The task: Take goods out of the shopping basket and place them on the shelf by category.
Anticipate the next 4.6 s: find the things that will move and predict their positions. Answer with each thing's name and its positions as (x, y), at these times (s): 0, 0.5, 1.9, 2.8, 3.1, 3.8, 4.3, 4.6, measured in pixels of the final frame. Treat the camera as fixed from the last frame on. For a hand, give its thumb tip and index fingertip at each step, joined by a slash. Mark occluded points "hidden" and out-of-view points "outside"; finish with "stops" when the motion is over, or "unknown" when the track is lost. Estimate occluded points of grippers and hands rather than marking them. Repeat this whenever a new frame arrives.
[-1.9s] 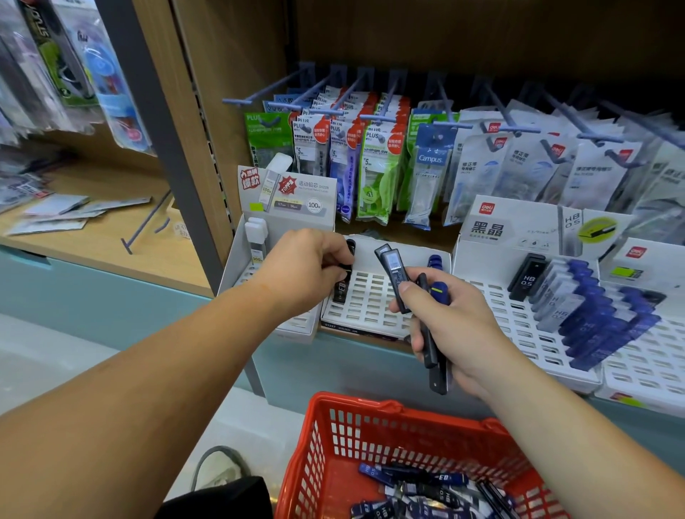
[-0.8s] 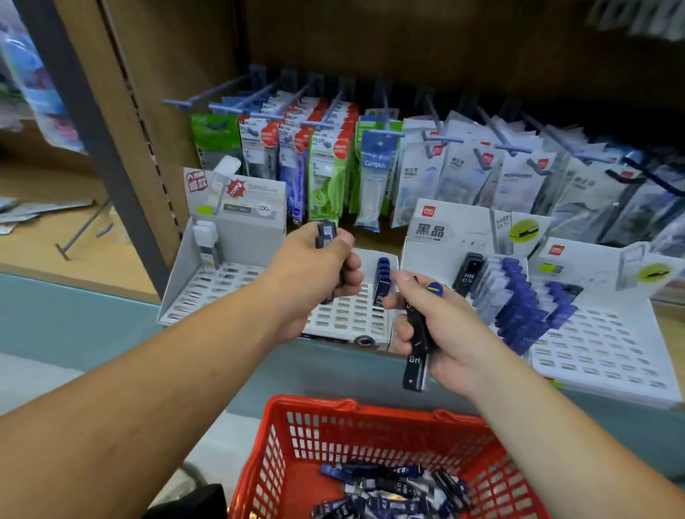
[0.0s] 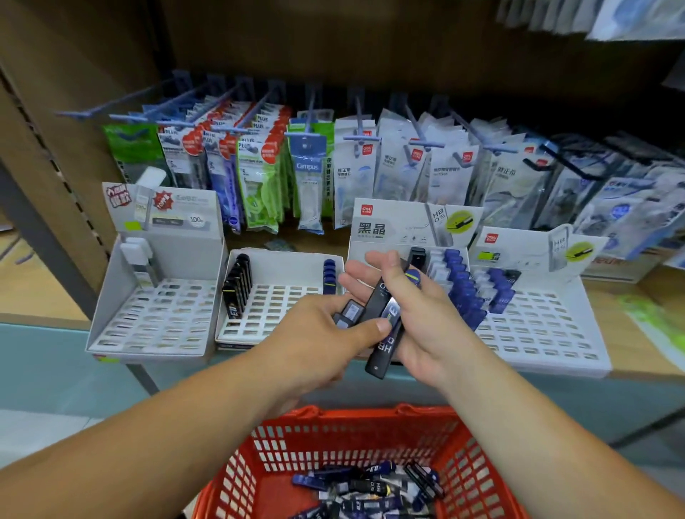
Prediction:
blue EB lead case: (405, 294) (343, 299) (328, 288) stops
black HB lead case: (378, 302) (332, 282) (295, 288) (363, 249) (356, 254) (391, 266) (384, 273) (384, 273)
black HB lead case: (383, 351) (402, 366) (364, 317) (375, 279) (369, 279) (398, 292) (393, 298) (392, 299)
white HB lead case: hidden hidden (371, 324) (389, 316) (398, 292) (474, 270) (450, 298) (442, 302)
short black lead case: (350, 314) (299, 304) (264, 306) (326, 272) (327, 275) (356, 281) (346, 286) (344, 285)
short black lead case: (340, 322) (287, 312) hidden hidden hidden hidden hidden hidden
left hand: (385, 318)/(381, 330) (330, 315)/(326, 324) (292, 314)/(287, 322) (354, 277)/(355, 280) (352, 279)/(356, 283) (378, 287)/(380, 291) (374, 296)/(369, 300) (372, 295)/(368, 298)
right hand: (384, 254)/(362, 259) (362, 261)/(363, 279) (355, 280)/(335, 259) (388, 299)/(390, 289) (415, 295)/(431, 283) (481, 283)/(480, 239) (447, 290)/(451, 280) (449, 293)/(457, 284)

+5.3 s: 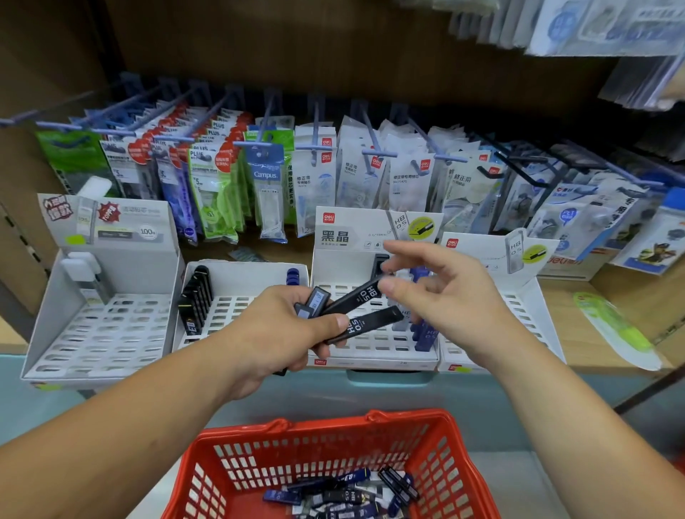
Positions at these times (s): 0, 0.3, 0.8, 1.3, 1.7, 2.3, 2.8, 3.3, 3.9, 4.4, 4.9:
black HB lead case: (356, 296) (371, 279) (383, 284) (382, 284) (381, 283) (379, 282) (379, 282) (379, 282) (379, 282) hidden hidden
black HB lead case: (367, 322) (364, 316) (335, 311) (346, 307) (381, 284) (384, 295) hidden hidden (380, 295) stops
short black lead case: (316, 301) (315, 298) (291, 283) (296, 270) (297, 283) (307, 309) (261, 319) (206, 328) (438, 353) (492, 282) (479, 285)
short black lead case: (302, 311) (302, 309) hidden hidden hidden (294, 323) (226, 327) (167, 308) (349, 376) (450, 300) (479, 269)
left hand: (344, 318)/(341, 320) (341, 312)/(339, 314) (316, 303)/(311, 292) (326, 286)/(322, 276) (327, 282)/(318, 302) (329, 320)/(326, 322) (265, 340)/(257, 347) (199, 310)/(208, 315) (374, 292)/(371, 340) (482, 262)/(464, 286) (476, 260)/(473, 256)
right hand: (381, 286)/(383, 251) (393, 276)/(405, 258) (389, 279)/(383, 268) (343, 300)/(341, 268) (380, 275)/(376, 262) (387, 287)/(384, 273) (281, 316)/(277, 301) (215, 334)/(222, 330) (428, 344)/(441, 330) (496, 281)/(502, 269) (486, 286)/(487, 275)

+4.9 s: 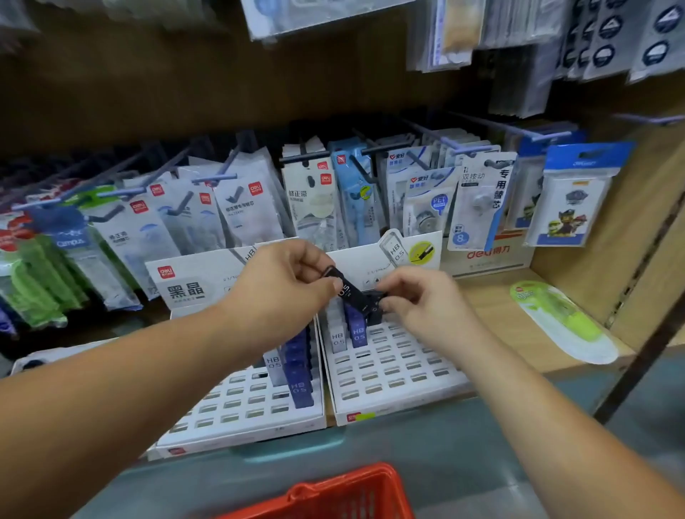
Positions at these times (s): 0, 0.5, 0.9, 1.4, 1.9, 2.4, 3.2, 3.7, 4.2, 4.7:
short black lead case: (349, 291) (374, 307) (375, 316) stops
left hand: (338, 282)/(332, 278) (368, 294)/(367, 281) (369, 304)/(366, 300) (368, 307)/(381, 310) (316, 430)/(325, 419) outside outside outside outside outside
right hand: (385, 304)/(378, 293) (419, 286)/(437, 283) (409, 323)/(431, 314) (414, 319)/(432, 316) (338, 421)/(351, 391) outside outside outside outside outside

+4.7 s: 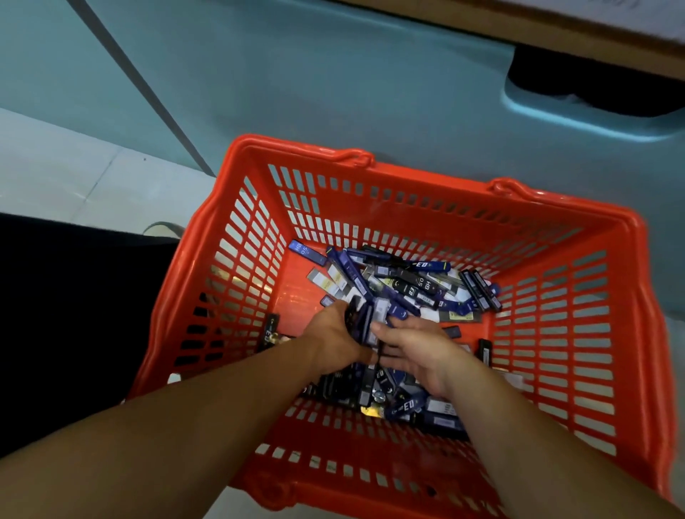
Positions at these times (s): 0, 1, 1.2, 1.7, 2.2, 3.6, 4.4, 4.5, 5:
dark gray lead case: hidden hidden hidden (332, 328) (324, 336) (335, 56) outside outside outside
bunch of black and blue lead cases: (359, 323) (341, 308) (335, 301) (336, 260) (329, 247) outside hidden hidden hidden
bunch of blue and white lead cases: (381, 326) (421, 370) (434, 351) (432, 333) (491, 350) hidden hidden hidden hidden
left hand: (381, 363)/(365, 323) (369, 294)/(361, 287) (364, 275)/(361, 276) (357, 227)/(359, 235) (368, 208)/(373, 213) unknown
right hand: (370, 332)/(382, 321) (409, 333)/(405, 323) (390, 306)/(403, 317) (368, 251)/(379, 291) (386, 357)/(408, 351) unknown

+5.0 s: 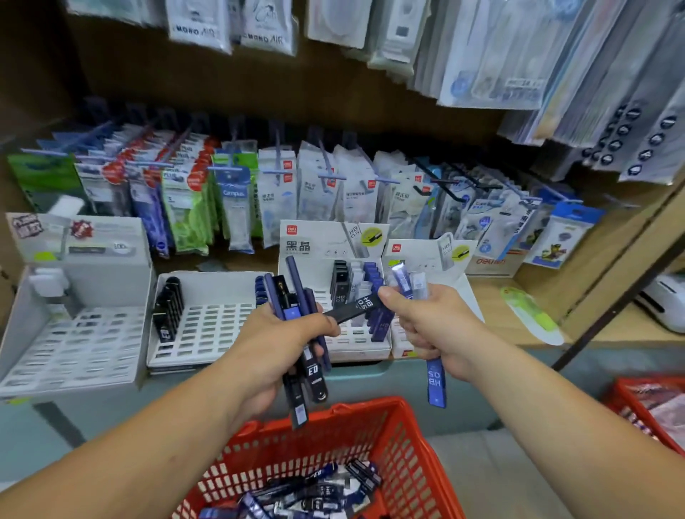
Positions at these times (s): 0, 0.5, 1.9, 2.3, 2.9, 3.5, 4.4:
black HB lead case: (354, 309) (343, 285) (342, 300) stops
purple HB lead case: (319, 332) (291, 336) (296, 335) (319, 334) (315, 318) (311, 308) (314, 265)
dark gray lead case: (295, 398) (268, 405) (271, 401) (283, 399) (285, 382) (291, 376) (251, 398)
purple HB lead case: (298, 286) (274, 293) (279, 295) (295, 292) (268, 283) (262, 284) (250, 293)
bunch of black and blue lead cases: (295, 334) (274, 338) (276, 337) (288, 340) (275, 327) (274, 324) (255, 336)
bunch of blue and white lead cases: (422, 332) (374, 264) (361, 276) (379, 285) (385, 316) (361, 301) (338, 246)
left hand: (336, 328)/(324, 319) (307, 323)/(303, 327) (312, 326)/(303, 322) (326, 321)/(323, 319) (303, 304)/(298, 297) (302, 306)/(306, 311) (278, 308)/(276, 311)
right hand: (383, 293)/(399, 301) (355, 264)/(356, 267) (346, 280)/(360, 293) (357, 224)/(372, 274) (327, 302)/(364, 302) (326, 318)/(318, 300) (323, 257)/(329, 258)

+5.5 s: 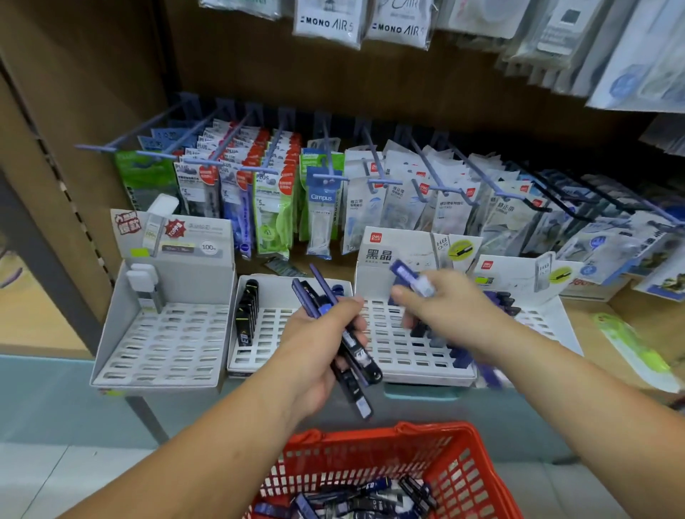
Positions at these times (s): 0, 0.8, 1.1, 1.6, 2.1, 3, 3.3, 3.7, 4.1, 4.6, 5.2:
dark gray lead case: (353, 390) (407, 354) (418, 350) (425, 330) (448, 321) (426, 329) stops
purple HB lead case: (323, 286) (298, 270) (371, 293) (392, 310) (387, 320) (401, 333) (392, 342) (409, 306) (418, 277) (404, 292) (397, 293)
bunch of black and blue lead cases: (336, 332) (315, 315) (349, 343) (359, 353) (355, 362) (348, 359) (345, 342) (364, 351) (349, 350) (341, 341) (334, 330)
bunch of blue and white lead cases: (425, 292) (482, 402) (485, 392) (488, 377) (504, 305) (448, 308) (422, 335) (449, 349) (476, 290) (425, 269) (410, 264)
left hand: (362, 300)/(361, 302) (342, 288)/(338, 292) (388, 318)/(380, 321) (403, 340)/(398, 333) (402, 347)/(397, 349) (392, 355)/(380, 352) (385, 329)/(381, 336) (402, 339)/(397, 341) (387, 323)/(380, 336) (375, 311)/(367, 321) (351, 282)/(357, 309)
right hand: (397, 286)/(409, 303) (435, 357)/(442, 371) (443, 344)/(444, 363) (465, 304)/(444, 320) (467, 310)/(475, 302) (424, 307)/(419, 291) (393, 347)/(393, 344) (409, 305)/(417, 311) (436, 265)/(443, 257) (410, 284)/(415, 272) (399, 282)/(407, 272)

